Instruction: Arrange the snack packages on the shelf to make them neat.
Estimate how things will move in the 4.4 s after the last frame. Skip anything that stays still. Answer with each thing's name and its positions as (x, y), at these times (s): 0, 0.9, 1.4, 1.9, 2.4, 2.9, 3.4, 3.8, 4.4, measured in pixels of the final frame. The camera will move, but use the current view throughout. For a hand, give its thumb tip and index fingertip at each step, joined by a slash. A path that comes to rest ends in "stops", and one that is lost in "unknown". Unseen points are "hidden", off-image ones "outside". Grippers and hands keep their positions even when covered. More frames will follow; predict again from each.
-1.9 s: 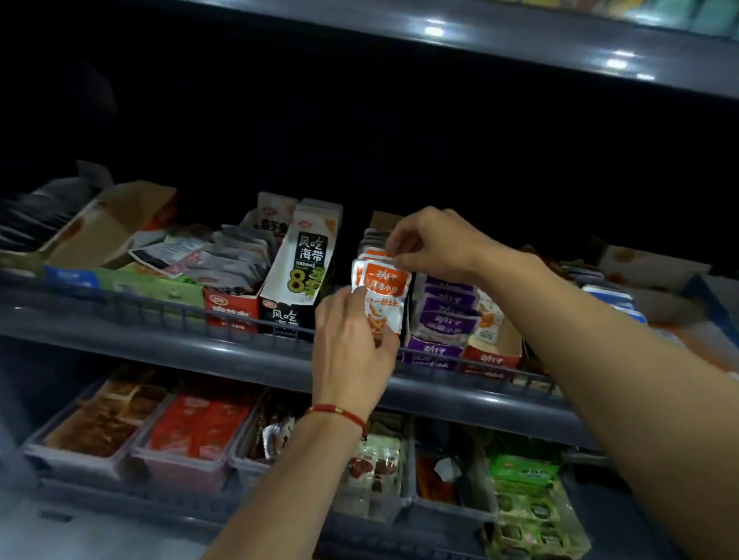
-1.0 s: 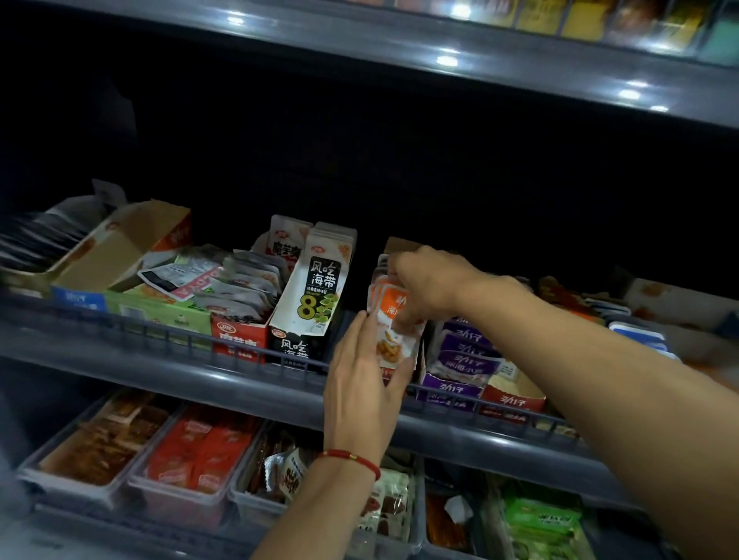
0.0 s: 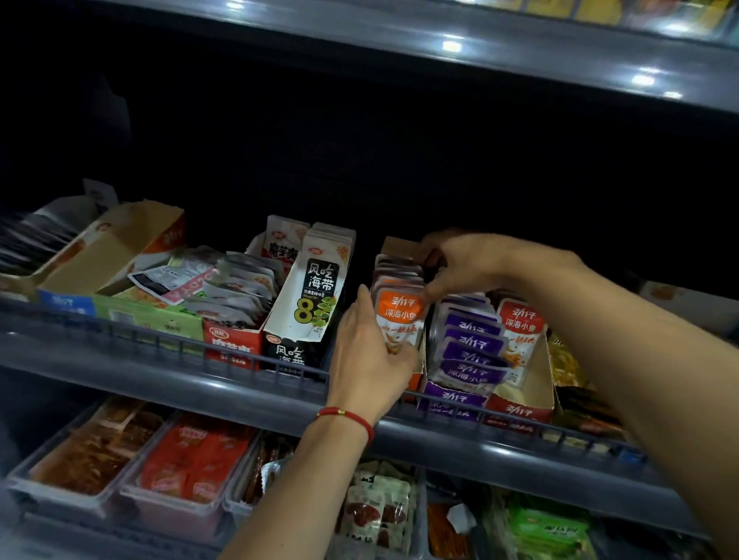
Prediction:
left hand: (414, 343)/(363, 279) (422, 334)/(379, 269) (391, 348)/(366, 276) (382, 334)/(390, 282) (388, 341)/(391, 288) (388, 344)/(392, 285) (392, 349)/(387, 286) (403, 342)/(378, 278) (404, 346)/(388, 286)
right hand: (418, 298)/(423, 264) (427, 259)/(418, 262) (440, 263)/(423, 252) (408, 278)/(408, 248) (391, 307)/(387, 266) (395, 313)/(391, 271) (411, 258)/(401, 245) (406, 288)/(399, 263) (400, 301)/(404, 280)

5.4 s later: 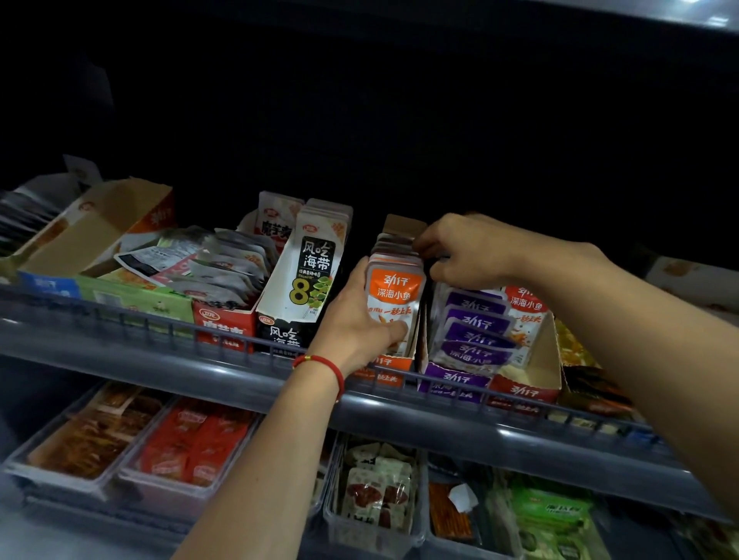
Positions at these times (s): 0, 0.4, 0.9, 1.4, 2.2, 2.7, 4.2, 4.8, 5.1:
left hand: (408, 329)/(391, 262) (395, 314)/(362, 243) (461, 438)/(481, 383) (477, 434)/(482, 381) (478, 425)/(485, 355) (488, 411)/(484, 340) (487, 422)/(486, 351) stops
right hand: (423, 267)/(410, 241) (475, 251)/(455, 231) (480, 331)/(455, 282) (470, 313)/(453, 262) (484, 240)/(481, 247) (418, 242)/(445, 222) (470, 236)/(483, 237) (422, 247)/(457, 226) (427, 246)/(457, 235)

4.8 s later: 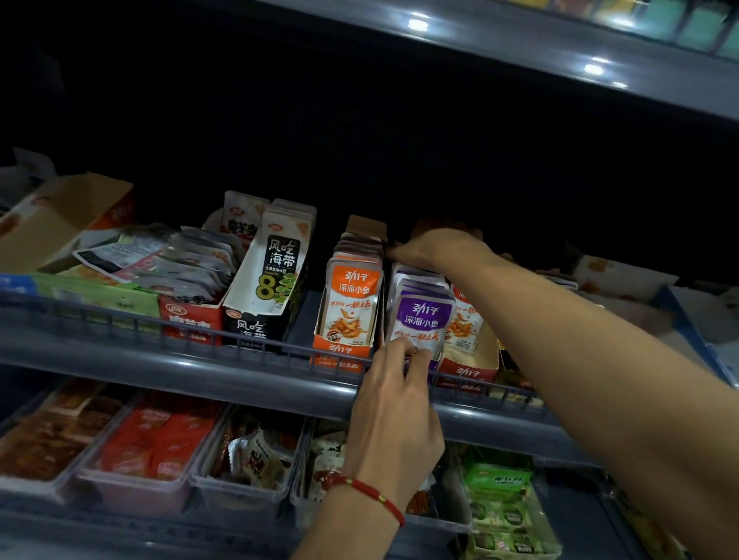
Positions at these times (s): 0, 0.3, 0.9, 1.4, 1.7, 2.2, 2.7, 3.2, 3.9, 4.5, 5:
left hand: (434, 398)/(432, 337) (435, 399)/(433, 336) (421, 402)/(435, 347) (414, 402)/(431, 350) (417, 403)/(430, 353) (469, 453)/(488, 379) (467, 458)/(489, 386) (474, 457)/(492, 389) (480, 447)/(498, 384) (476, 450)/(495, 390) (472, 444)/(493, 384)
right hand: (381, 246)/(414, 227) (386, 245)/(413, 235) (401, 293)/(395, 260) (395, 297)/(398, 254) (449, 270)/(443, 251) (472, 294)/(471, 269) (474, 306)/(484, 262) (470, 318)/(470, 287) (458, 322)/(467, 277) (457, 316)/(460, 263) (456, 317)/(467, 262)

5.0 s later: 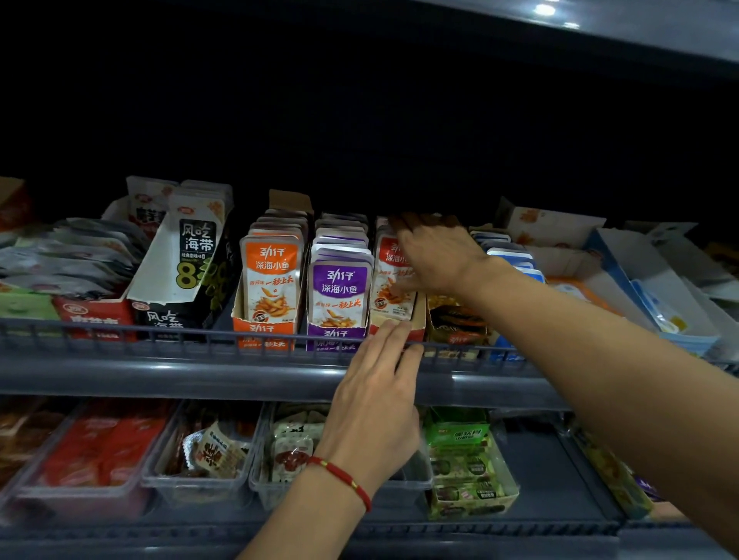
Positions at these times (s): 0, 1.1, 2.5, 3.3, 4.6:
stack of gold snack packets: (447, 305) (452, 279) (456, 284) (463, 283) (465, 280)
stack of blue snack packets: (517, 267) (517, 267) (517, 267) (517, 267) (648, 311)
left hand: (403, 405)/(420, 343) (454, 393)/(471, 335) (464, 376)/(479, 320) (466, 379)/(486, 318) (517, 362)/(530, 315)
right hand: (389, 282)/(396, 226) (457, 266)/(458, 241) (456, 268)/(456, 227) (479, 262)/(480, 225) (510, 324)/(512, 236)

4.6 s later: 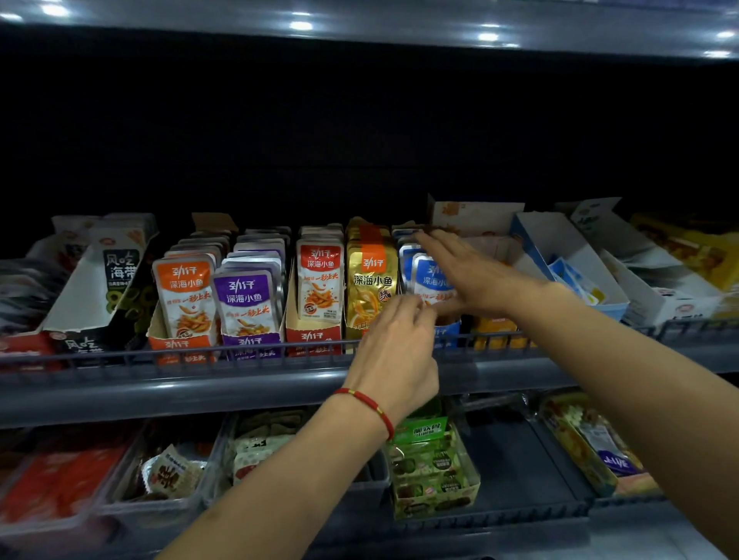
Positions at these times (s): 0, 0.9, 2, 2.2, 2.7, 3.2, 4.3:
left hand: (422, 348)/(433, 302) (420, 333)/(416, 278) (426, 335)/(418, 277) (422, 337)/(420, 286) (417, 344)/(415, 291) (426, 370)/(438, 321) (418, 370)/(436, 315)
right hand: (426, 313)/(419, 230) (436, 272)/(435, 240) (404, 256)/(424, 248) (393, 254)/(426, 242) (399, 250)/(424, 242) (439, 295)/(444, 245) (444, 294)/(447, 245)

